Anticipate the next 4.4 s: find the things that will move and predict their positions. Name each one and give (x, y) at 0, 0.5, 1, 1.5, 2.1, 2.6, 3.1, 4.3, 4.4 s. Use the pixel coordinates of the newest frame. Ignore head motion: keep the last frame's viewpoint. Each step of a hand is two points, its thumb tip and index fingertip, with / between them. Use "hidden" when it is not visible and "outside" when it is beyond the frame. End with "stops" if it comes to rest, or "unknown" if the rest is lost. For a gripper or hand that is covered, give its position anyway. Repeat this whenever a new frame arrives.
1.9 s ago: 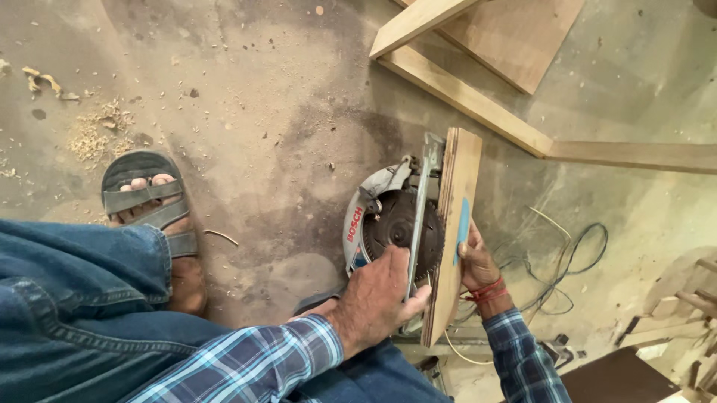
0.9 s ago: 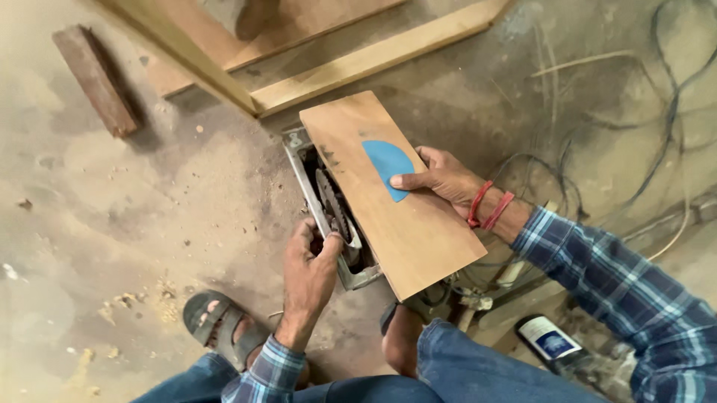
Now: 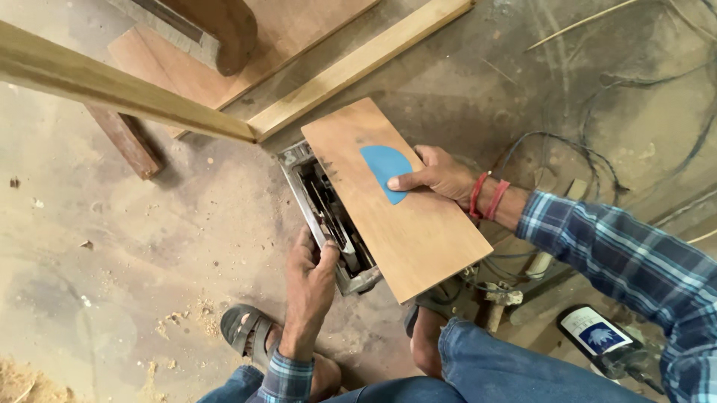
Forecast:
Bosch circular saw: (328, 218) (321, 231) (314, 243) (321, 239) (318, 245) stops
plywood board with blue semicircle: (394, 198) (390, 209) (381, 217) (386, 215) (385, 220) stops
left hand: (332, 240)/(334, 226) (326, 260)/(323, 242) (322, 266)/(319, 248) (327, 262)/(328, 252) (350, 263)/(340, 254) (351, 268)/(341, 251) (349, 266)/(341, 253) (349, 266)/(343, 253) (348, 266)/(337, 249)
right hand: (388, 182)/(382, 160) (389, 203)/(391, 175) (381, 217)/(384, 184) (389, 215)/(392, 185) (386, 220)/(387, 188) (387, 221)/(389, 188) (387, 221)/(389, 188) (384, 226)/(382, 189) (383, 226)/(380, 189)

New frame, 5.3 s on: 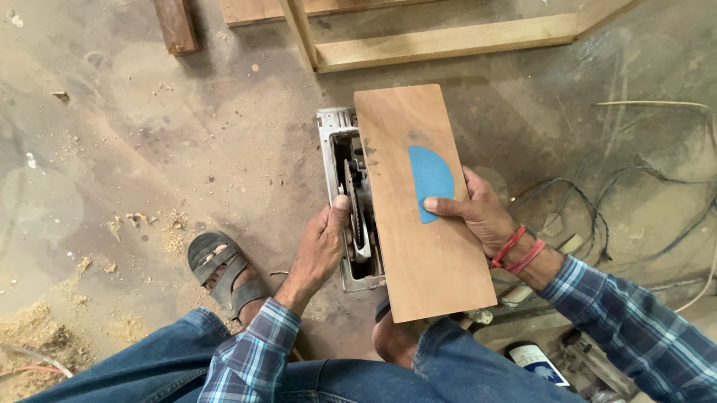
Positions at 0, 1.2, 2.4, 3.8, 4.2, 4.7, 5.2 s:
Bosch circular saw: (353, 199) (346, 181) (333, 181) (365, 196) (363, 152) (355, 197) (352, 199)
plywood board with blue semicircle: (423, 201) (419, 185) (400, 184) (431, 186) (429, 153) (422, 205) (422, 213)
light wooden rectangular frame: (445, 43) (445, 43) (445, 43) (445, 43) outside outside outside
left hand: (342, 201)/(354, 228) (341, 195)/(339, 218) (322, 194)/(326, 204) (308, 130)/(297, 119) unknown
right hand: (429, 203)/(429, 170) (427, 206)/(437, 158) (406, 203)/(419, 154) (429, 204)/(441, 170) (417, 183)/(434, 132) (425, 208)/(436, 166) (422, 207)/(432, 172)

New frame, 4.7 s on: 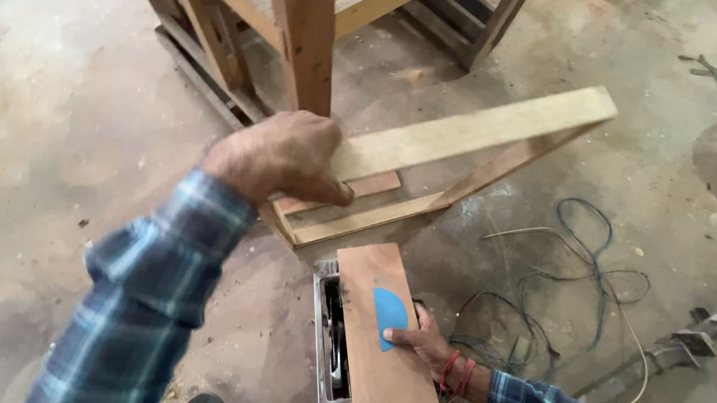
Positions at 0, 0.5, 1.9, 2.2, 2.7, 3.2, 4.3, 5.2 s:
Bosch circular saw: (332, 334) (330, 338) (233, 387) (245, 377) (257, 386) (255, 396) outside outside
plywood board with blue semicircle: (383, 330) (386, 339) (283, 349) (293, 342) (304, 352) (300, 361) (310, 369) (312, 368)
light wooden rectangular frame: (431, 174) (467, 180) outside outside (171, 231) (219, 261) (273, 262) (281, 259)
left hand: (340, 197)/(312, 185) (369, 267)/(351, 235) outside outside (159, 271)/(126, 285) (192, 298)/(199, 304) (214, 333)/(225, 327) (217, 337)/(228, 324)
right hand: (383, 329)/(388, 300) (383, 330)/(386, 306) (274, 344)/(271, 326) (288, 337)/(282, 326) (299, 347)/(300, 328) (297, 354)/(299, 331) stops

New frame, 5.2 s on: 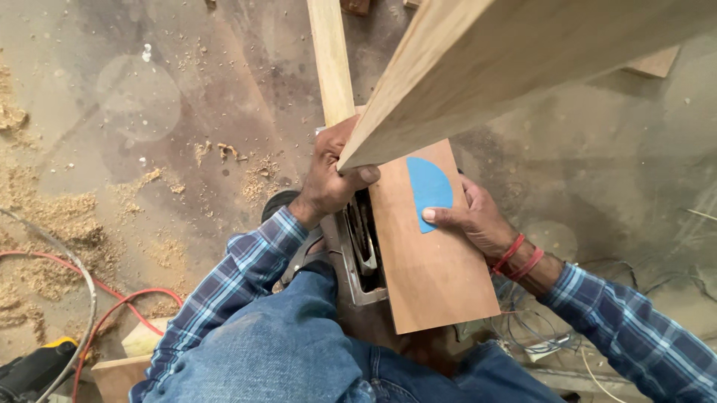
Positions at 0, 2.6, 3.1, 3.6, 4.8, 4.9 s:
Bosch circular saw: (360, 237) hidden hidden (341, 144) (350, 208) (353, 209)
plywood board with blue semicircle: (429, 233) hidden hidden (389, 116) (421, 214) (421, 216)
light wooden rectangular frame: (431, 73) outside (39, 48) outside outside outside
left hand: (385, 165)/(384, 144) (326, 62)/(320, 21) (310, 52)/outside (337, 51)/outside (340, 157)/(348, 151) (349, 159)/(351, 172)

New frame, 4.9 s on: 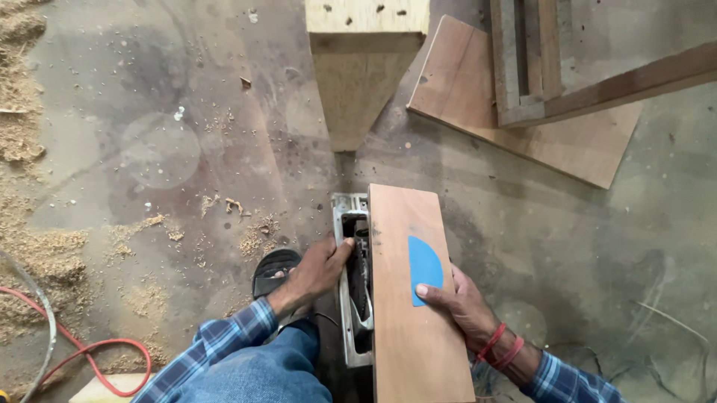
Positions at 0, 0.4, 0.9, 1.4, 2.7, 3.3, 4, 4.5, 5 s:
Bosch circular saw: (356, 280) (383, 279) (357, 286) (345, 295) (385, 265) (374, 258) (376, 286) stops
plywood board with blue semicircle: (417, 292) (414, 295) (400, 299) (403, 306) (529, 224) stops
small dark brown wooden block: hidden (382, 69) (382, 69) (382, 69) (382, 69) (391, 48) (415, 238) (392, 241) (400, 239)
left hand: (359, 233)/(357, 244) (363, 236)/(365, 254) (347, 242)/(348, 257) (347, 260)/(346, 265) (328, 279)/(331, 267) (325, 293)/(329, 276) (319, 293)/(320, 284) (326, 285)/(328, 277) (331, 285)/(331, 276)
right hand: (421, 289)/(419, 265) (424, 287)/(424, 262) (408, 295)/(416, 264) (418, 307)/(420, 273) (426, 199)/(434, 181) (377, 81)/(405, 32) (418, 262)/(419, 234) (395, 253)/(407, 217) (396, 229)/(400, 219)

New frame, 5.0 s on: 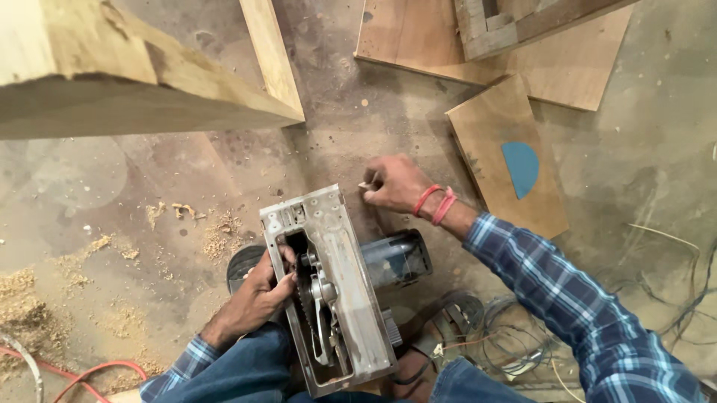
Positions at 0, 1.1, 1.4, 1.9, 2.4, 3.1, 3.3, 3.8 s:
Bosch circular saw: (329, 291) (337, 286) (319, 297) (266, 356) stops
plywood board with blue semicircle: (507, 160) (507, 160) (507, 160) (511, 164) (416, 252) (406, 258) (398, 262) (392, 268)
left hand: (302, 273)/(301, 262) (297, 271)/(296, 250) (273, 269)/(277, 254) (251, 272)/(249, 259) (347, 266)/(348, 226) (276, 204)/(271, 194) (274, 197)/(270, 171) (291, 188)/(302, 168)
right hand: (365, 195)/(369, 183) (373, 187)/(394, 165) (486, 167)/(547, 114) (477, 219)/(532, 145) (412, 329)/(449, 225) (415, 255)/(414, 223) (406, 264)/(404, 233) (400, 266)/(400, 239)

